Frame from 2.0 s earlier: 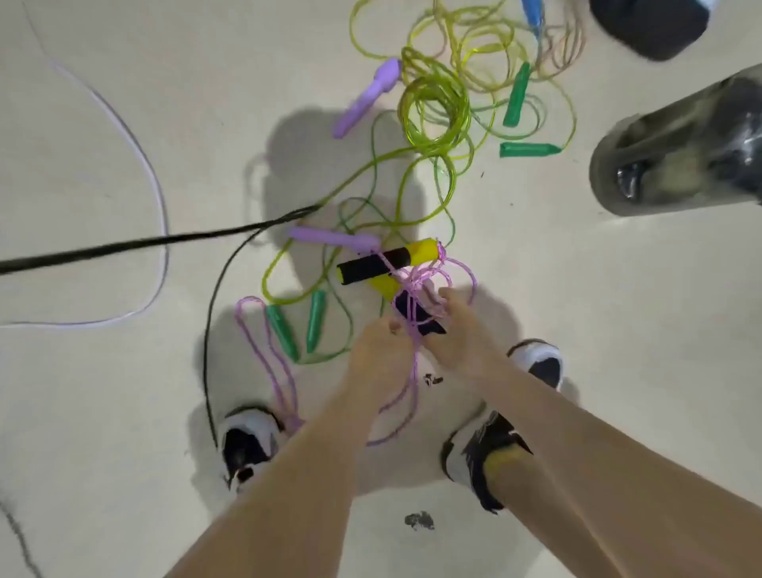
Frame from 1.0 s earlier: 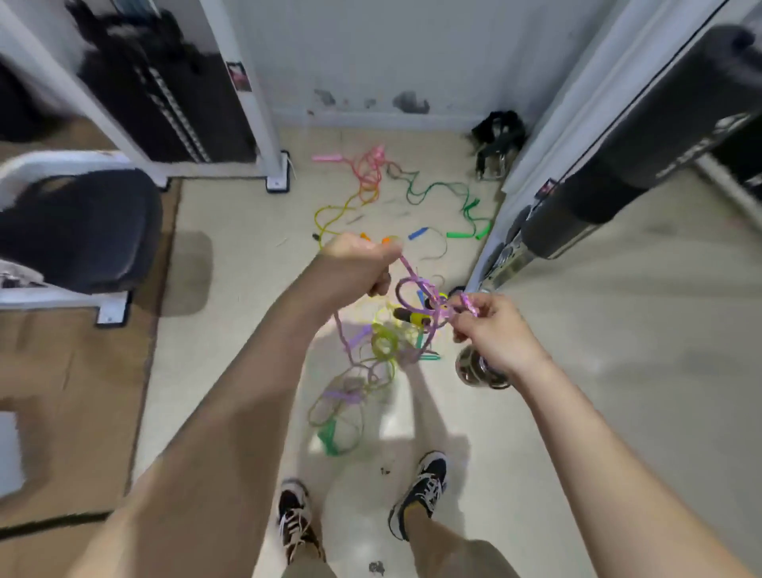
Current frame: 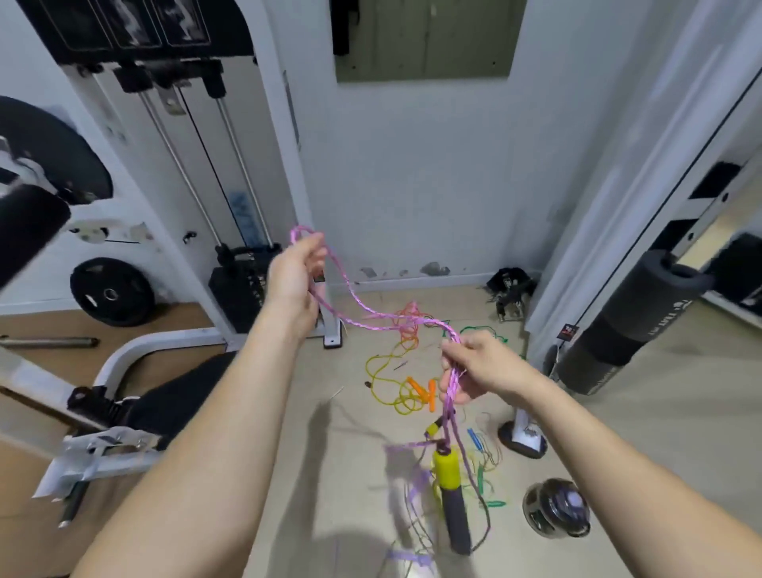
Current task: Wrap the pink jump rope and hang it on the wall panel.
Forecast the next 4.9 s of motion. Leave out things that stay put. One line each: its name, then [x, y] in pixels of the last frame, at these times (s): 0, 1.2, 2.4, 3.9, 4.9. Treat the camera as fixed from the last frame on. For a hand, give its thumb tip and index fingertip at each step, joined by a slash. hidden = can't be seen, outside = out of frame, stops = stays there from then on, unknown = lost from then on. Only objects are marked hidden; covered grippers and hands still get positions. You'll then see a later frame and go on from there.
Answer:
pink jump rope with yellow and black handles: [445, 399] [550, 239] [469, 216] [478, 250] [447, 266]
left hand: [319, 244]/[325, 242] [552, 365]/[564, 354] [439, 289]/[446, 252] [460, 128]/[477, 153] [423, 222]/[430, 233]
right hand: [439, 343]/[445, 370] [554, 114]/[545, 104] [478, 107]/[489, 129] [480, 273]/[466, 265] [449, 231]/[450, 238]

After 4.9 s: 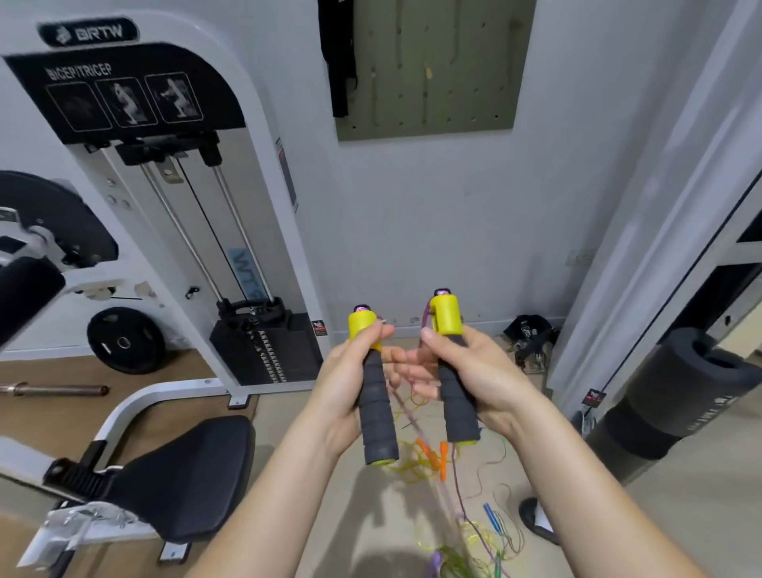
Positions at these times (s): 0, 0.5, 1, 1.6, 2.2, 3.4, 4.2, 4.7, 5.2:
pink jump rope with yellow and black handles: [414, 375] [400, 387] [377, 371] [380, 383] [410, 374] [434, 338] [389, 352] [423, 275] [402, 313]
left hand: [385, 323]/[397, 332] [400, 331]/[418, 339] [392, 323]/[400, 327] [398, 349]/[404, 347] [375, 295]/[411, 315] [406, 335]/[415, 332] [395, 293]/[374, 325] [393, 302]/[396, 334] [412, 339]/[393, 331]
right hand: [417, 333]/[419, 339] [396, 336]/[394, 324] [375, 427]/[356, 416] [365, 428]/[352, 423] [384, 405]/[349, 404] [492, 343]/[488, 334] [438, 321]/[418, 297] [427, 328]/[445, 335] [491, 307]/[465, 306]

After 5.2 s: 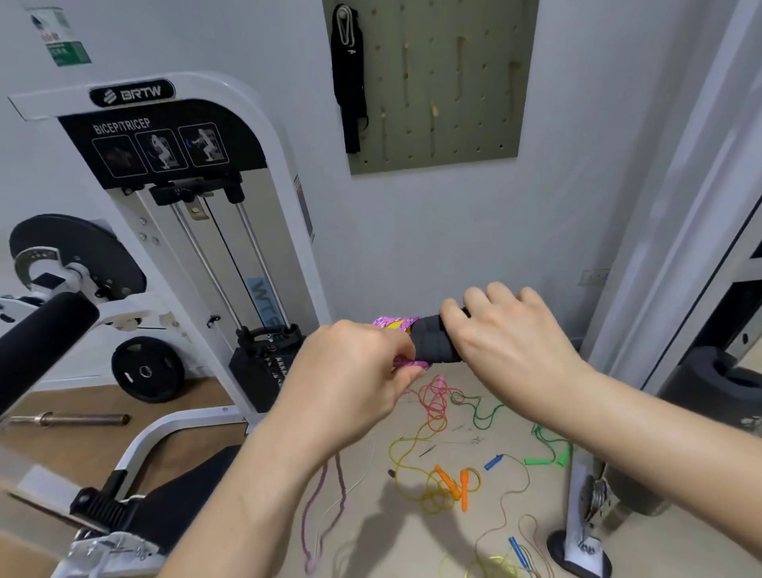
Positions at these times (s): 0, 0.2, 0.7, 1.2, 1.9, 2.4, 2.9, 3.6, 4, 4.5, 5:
pink jump rope with yellow and black handles: [419, 338] [412, 374] [417, 355] [410, 299] [400, 406] [405, 327] [409, 309] [381, 414] [434, 275] [412, 287] [382, 409]
left hand: [430, 363]/[412, 357] [429, 371]/[395, 361] [425, 368]/[383, 380] [422, 353]/[401, 363] [408, 384]/[404, 371] [385, 338]/[390, 336] [421, 344]/[411, 352] [418, 362]/[409, 375] [409, 326]/[413, 330] [413, 335]/[420, 322] [414, 371]/[403, 353]
right hand: [503, 331]/[479, 331] [460, 321]/[444, 323] [450, 359]/[424, 324] [446, 334]/[440, 321] [438, 340]/[435, 350] [429, 355]/[405, 300] [450, 344]/[444, 313] [443, 385]/[383, 338] [423, 334]/[420, 327] [422, 341]/[427, 308] [380, 423]/[430, 404]

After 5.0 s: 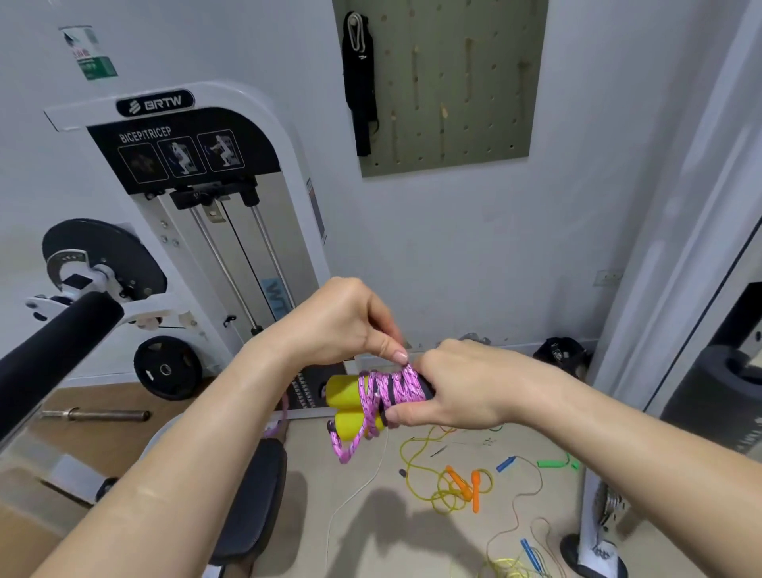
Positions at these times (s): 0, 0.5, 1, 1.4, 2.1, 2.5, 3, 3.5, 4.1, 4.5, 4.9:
pink jump rope with yellow and black handles: [386, 398] [416, 294] [421, 311] [408, 340] [414, 337] [438, 358] [445, 356] [437, 371] [434, 387] [444, 368] [489, 341]
left hand: [416, 362]/[407, 346] [394, 328]/[395, 350] [380, 322]/[378, 318] [422, 336]/[428, 332] [364, 336]/[384, 339] [374, 305]/[384, 324] [394, 356]/[388, 353] [394, 360]/[416, 358] [402, 374]/[402, 351] [395, 377]/[417, 343] [399, 343]/[376, 365]
right hand: [384, 411]/[433, 395] [438, 294]/[411, 309] [421, 317]/[420, 310] [391, 383]/[412, 350] [406, 353]/[433, 334] [432, 364]/[419, 360] [449, 377]/[431, 359] [436, 390]/[402, 365] [410, 366]/[395, 355] [430, 347]/[417, 343] [481, 276]/[418, 292]

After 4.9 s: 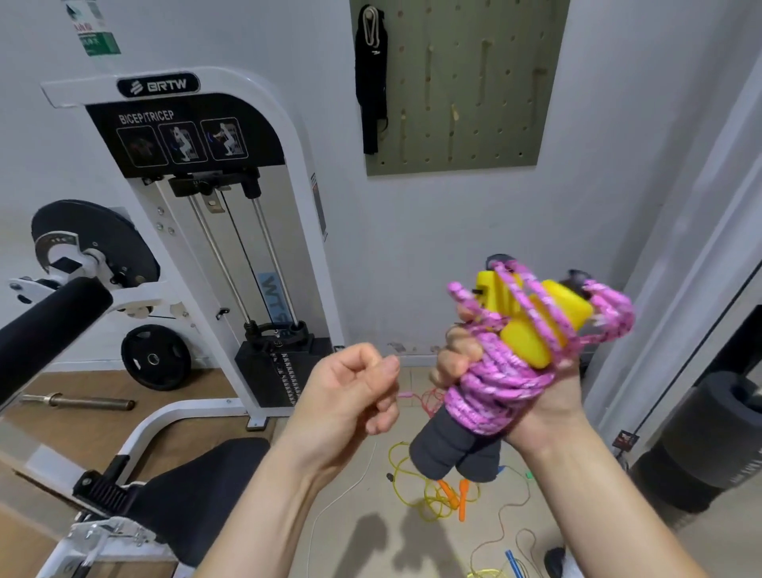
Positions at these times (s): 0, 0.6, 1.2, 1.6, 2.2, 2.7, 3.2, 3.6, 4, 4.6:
pink jump rope with yellow and black handles: [506, 364] [452, 434] [452, 488] [459, 500] [532, 369] [516, 385] [414, 282] [361, 233] [398, 182] [407, 152]
left hand: [410, 361]/[381, 381] [401, 308]/[331, 331] [337, 340]/[337, 397] [430, 349]/[368, 387] [559, 282]/[567, 300] [493, 253]/[504, 268] [400, 211]/[396, 210] [356, 163]/[357, 165] [386, 114]/[385, 123] [396, 92]/[401, 99]
right hand: [500, 293]/[431, 306] [455, 350]/[386, 395] [413, 424]/[354, 445] [435, 443]/[389, 468] [561, 353]/[549, 298] [517, 291]/[498, 295] [399, 221]/[394, 230] [351, 170]/[359, 165] [378, 140]/[376, 128] [402, 95]/[395, 104]

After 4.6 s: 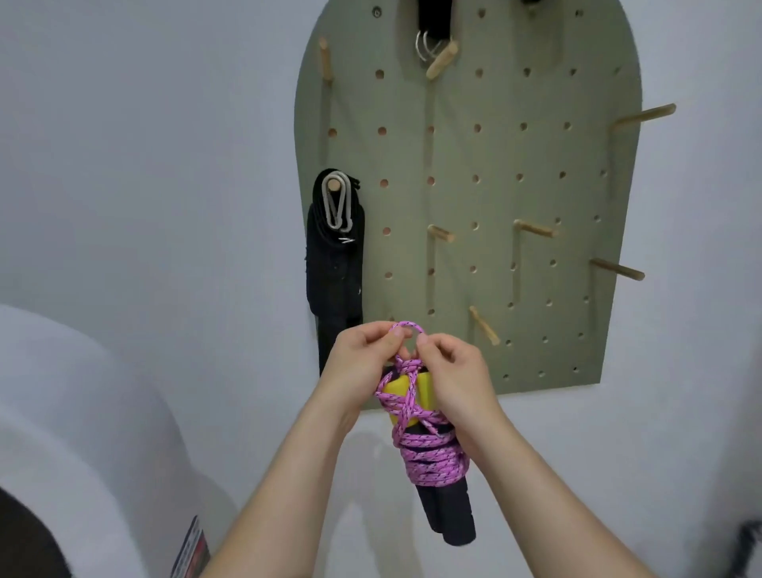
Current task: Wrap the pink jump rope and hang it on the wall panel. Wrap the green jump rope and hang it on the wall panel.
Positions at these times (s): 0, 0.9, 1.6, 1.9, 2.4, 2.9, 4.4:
pink jump rope with yellow and black handles: [426, 435] [398, 378] [400, 381] [394, 372] stops
left hand: [402, 330]/[415, 342] [383, 326]/[382, 314] [384, 356]/[403, 343] [408, 413]/[427, 405] outside unknown
right hand: [417, 336]/[404, 356] [399, 333]/[392, 336] [397, 362]/[388, 355] [431, 409]/[410, 403] outside unknown

